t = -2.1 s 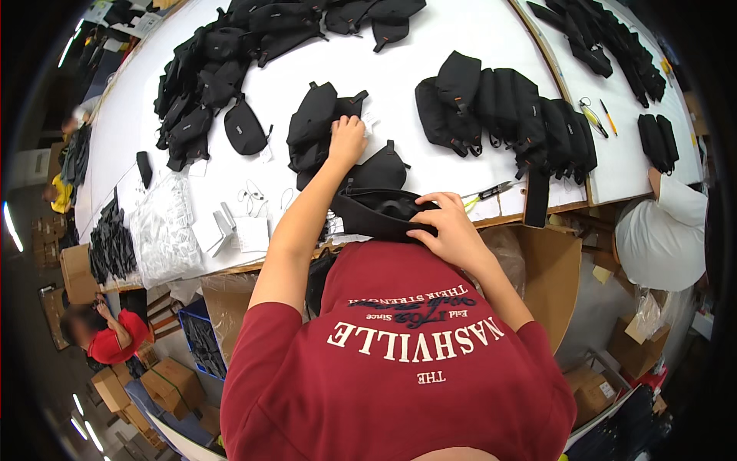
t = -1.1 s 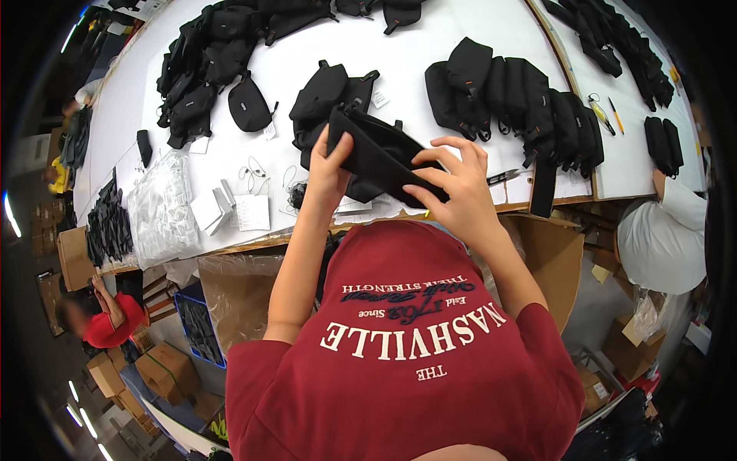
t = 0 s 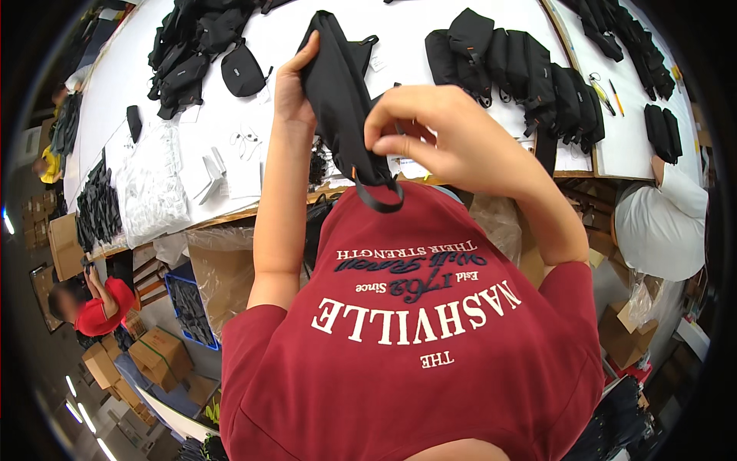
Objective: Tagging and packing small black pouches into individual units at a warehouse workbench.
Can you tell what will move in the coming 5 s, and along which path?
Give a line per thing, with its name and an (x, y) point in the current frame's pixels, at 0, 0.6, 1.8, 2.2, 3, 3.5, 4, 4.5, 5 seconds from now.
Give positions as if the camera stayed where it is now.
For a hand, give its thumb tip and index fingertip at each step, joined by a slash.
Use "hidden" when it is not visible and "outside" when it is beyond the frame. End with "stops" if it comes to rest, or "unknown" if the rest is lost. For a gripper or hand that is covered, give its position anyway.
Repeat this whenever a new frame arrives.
black zip pouch: (343, 106) (387, 136) (521, 57) stops
black hang tag: hidden hidden hidden hidden (258, 175) (266, 180) (260, 176) (364, 157) (375, 157)
left hand: (299, 38)/(327, 36) (339, 141)/(332, 101) (281, 181)/(274, 176) (274, 159)/(268, 159) (264, 166)/(245, 161) (264, 168)/(261, 170) (261, 169)/(255, 165) (361, 138)/(357, 123) (375, 138)/(373, 124)
right hand: (385, 145)/(383, 136) (427, 126)/(407, 129) (525, 97)/(537, 89) (418, 112)/(409, 104) (377, 97)/(368, 109) (430, 100)/(426, 115) (409, 119)/(409, 134) (374, 133)/(381, 139) (384, 132)/(388, 134)

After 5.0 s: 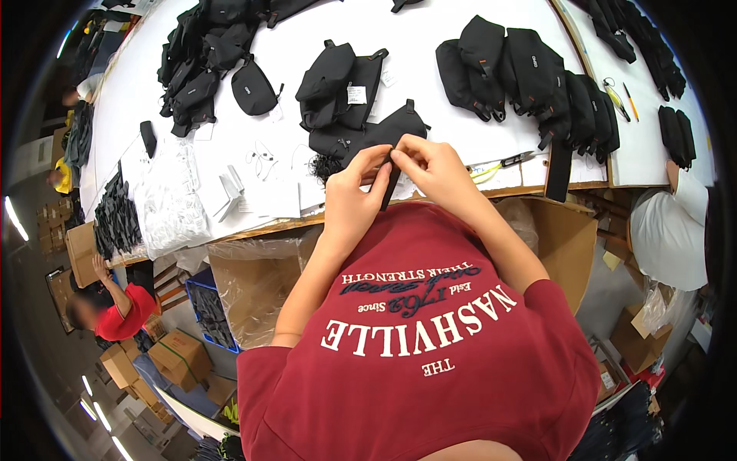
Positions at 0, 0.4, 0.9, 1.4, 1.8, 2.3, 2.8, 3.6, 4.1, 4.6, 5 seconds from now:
black zip pouch: (397, 127) (397, 127) (400, 151) (441, 130) (412, 156) (406, 176) (406, 177) (405, 178) (421, 218) (423, 187) (418, 170)
black hang tag: (388, 184) (401, 195) (444, 160) (464, 182) (458, 193) (448, 210) (439, 125) (442, 193) (434, 167) (467, 144) (481, 121)
thin black tag string: (389, 156) (411, 160) (467, 135) (448, 149) (449, 153) (450, 161) (448, 166) (437, 219) (465, 174) (488, 166) (509, 156)
left hand: (388, 166)/(385, 150) (402, 162)/(404, 159) (422, 116)/(406, 110) (423, 145)/(428, 133) (414, 159)/(414, 151) (413, 161)/(418, 157) (441, 175)/(435, 174) (421, 156)/(424, 149) (397, 208)/(431, 176) (399, 192)/(396, 180) (393, 187)/(384, 179)
right hand: (396, 159)/(401, 160) (413, 160)/(415, 168) (473, 137)/(467, 145) (459, 154)/(457, 152) (433, 164)/(434, 153) (479, 163)/(482, 156) (461, 159)/(459, 167) (455, 202)/(455, 208) (491, 140)/(480, 165) (525, 137)/(511, 158) (558, 155)/(535, 156)

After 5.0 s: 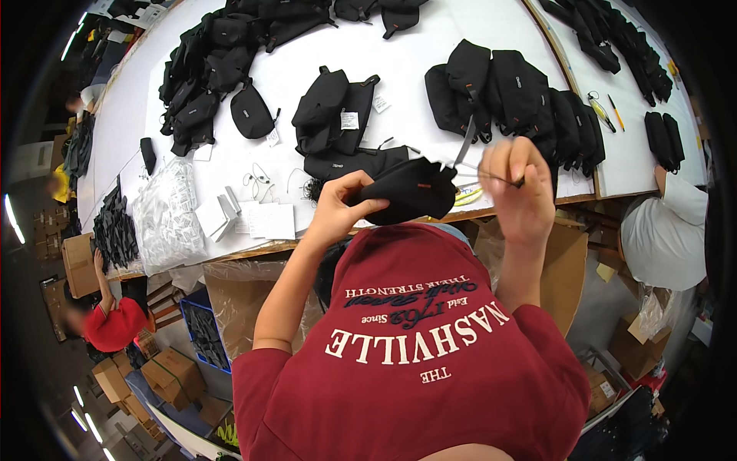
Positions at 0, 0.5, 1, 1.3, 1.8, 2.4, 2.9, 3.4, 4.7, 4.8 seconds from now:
black zip pouch: (408, 191) (403, 201) (355, 190) (378, 218) (380, 213) (393, 206) (384, 189) (373, 167) (395, 201) (378, 174)
black hang tag: (463, 144) (475, 160) (484, 172) (488, 103) (472, 97) hidden hidden hidden hidden hidden
thin black tag string: (489, 175) (452, 153) (424, 139) (440, 144) (449, 145) hidden hidden hidden hidden hidden
left hand: (384, 208)/(376, 201) (363, 200)/(391, 191) (331, 187)/(341, 159) (363, 207)/(363, 202) (359, 216)/(354, 212) (379, 191)/(380, 184) (351, 110)/(344, 106) (346, 167)/(337, 145) (359, 133)/(372, 127) (328, 114)/(342, 108)
right hand: (535, 171)/(515, 173) (423, 185)/(408, 128) (489, 165)/(466, 133) (493, 110)/(485, 124) (477, 98)/(478, 123) (408, 220)/(421, 211) (418, 213)/(421, 201) (410, 200)/(403, 172) (392, 150)/(389, 134) (396, 182)/(393, 173)

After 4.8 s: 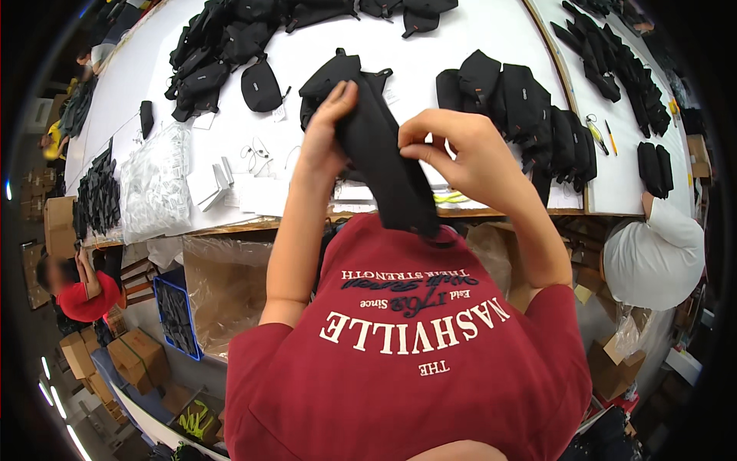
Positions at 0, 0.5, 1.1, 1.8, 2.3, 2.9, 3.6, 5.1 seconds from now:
black zip pouch: (386, 156) (354, 145) (349, 143) (341, 143) (387, 123) (414, 208) (500, 70) (500, 70)
left hand: (350, 87)/(363, 85) (304, 74)/(330, 73) (290, 82)/(313, 79) (274, 83)/(299, 75) (316, 105)/(337, 107) (367, 202)/(374, 191) (320, 217)/(307, 210) (310, 191)/(310, 191)
right hand: (413, 153)/(412, 144) (406, 196)/(405, 188) (415, 194)/(421, 183) (421, 190)/(414, 173) (419, 179)/(389, 135) (440, 179)/(436, 174) (472, 141)/(477, 126) (321, 177)/(317, 186)

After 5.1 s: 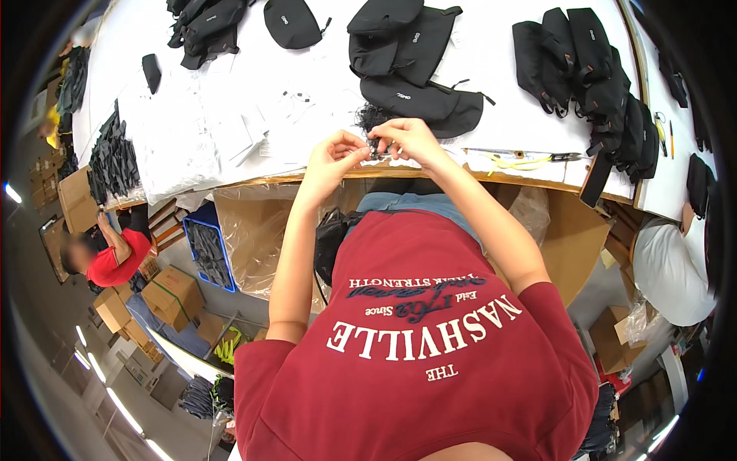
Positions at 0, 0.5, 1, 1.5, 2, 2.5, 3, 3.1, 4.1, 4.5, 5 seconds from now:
black zip pouch: (408, 97) (408, 97) (408, 97) (408, 97) (408, 97) (408, 97) (408, 97) (408, 97) (408, 97) (408, 97) (430, 91)
black zip pouch: (462, 113) (462, 113) (462, 113) (462, 113) (462, 113) (462, 113) (462, 113) (462, 113) (462, 113) (457, 112) (473, 99)
black hang tag: hidden hidden hidden hidden (313, 140) (344, 146) (349, 160) (352, 180) (435, 129) (507, 138) (500, 152)
thin black tag string: hidden hidden (394, 130) (346, 115) (341, 107) (365, 130) (368, 134) (361, 147) (456, 112) (521, 134) (512, 150)
left hand: (366, 149)/(365, 146) (373, 137)/(375, 127) (365, 137)/(369, 121) (336, 123)/(319, 107) (323, 147)/(291, 129) (347, 145)/(342, 128) (351, 160)/(352, 153) (334, 149)/(349, 156) (460, 87)/(459, 95) (443, 131)/(453, 89) (442, 110)/(449, 93)
right hand: (377, 129)/(371, 137) (393, 124)/(392, 135) (399, 132)/(404, 131) (352, 117)/(351, 118) (346, 99)/(343, 111) (371, 130)/(377, 139) (375, 140)/(382, 136) (377, 152)/(383, 151) (456, 124)/(455, 127) (522, 147)/(514, 146) (515, 157)/(509, 157)

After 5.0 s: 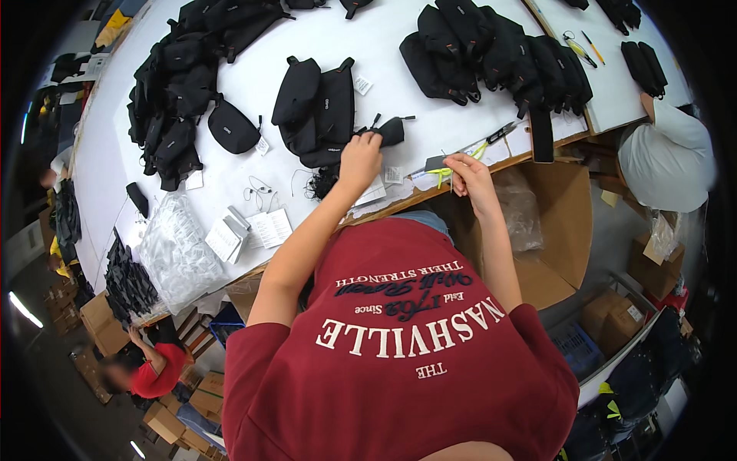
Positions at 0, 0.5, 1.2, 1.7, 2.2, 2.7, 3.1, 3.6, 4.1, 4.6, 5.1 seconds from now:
black zip pouch: (351, 144) (376, 114) (360, 127) (345, 126) (344, 122) (343, 121) (355, 123) (340, 167) (307, 216) (312, 225) (313, 212)
black zip pouch: (389, 133) (389, 166) (370, 184) stops
black hang tag: (435, 164) (441, 171) (406, 163) (374, 158) (381, 128) (384, 128) (416, 132) (436, 190) (460, 212) (448, 228) (463, 208)
thin black tag string: (444, 156) (452, 168) (411, 154) (373, 144) (381, 146) (379, 147) (406, 164) hidden hidden hidden hidden
left hand: (377, 153)/(376, 136) (374, 144)/(387, 132) (365, 162)/(363, 157) (346, 149)/(348, 148) (376, 155)/(375, 156) (376, 153)/(375, 154) (395, 171)/(392, 169) (345, 164)/(348, 143) (334, 204)/(332, 192) (330, 223)/(323, 214) (322, 212)/(313, 206)
right hand: (449, 161)/(445, 163) (449, 170)/(446, 173) (377, 164)/(379, 160) (395, 140)/(392, 136) (386, 141)/(384, 134) (381, 146)/(383, 136) (412, 127)/(403, 127) (377, 148)/(384, 140) (371, 172)/(374, 175) (460, 271)/(423, 202) (459, 203)/(448, 173)

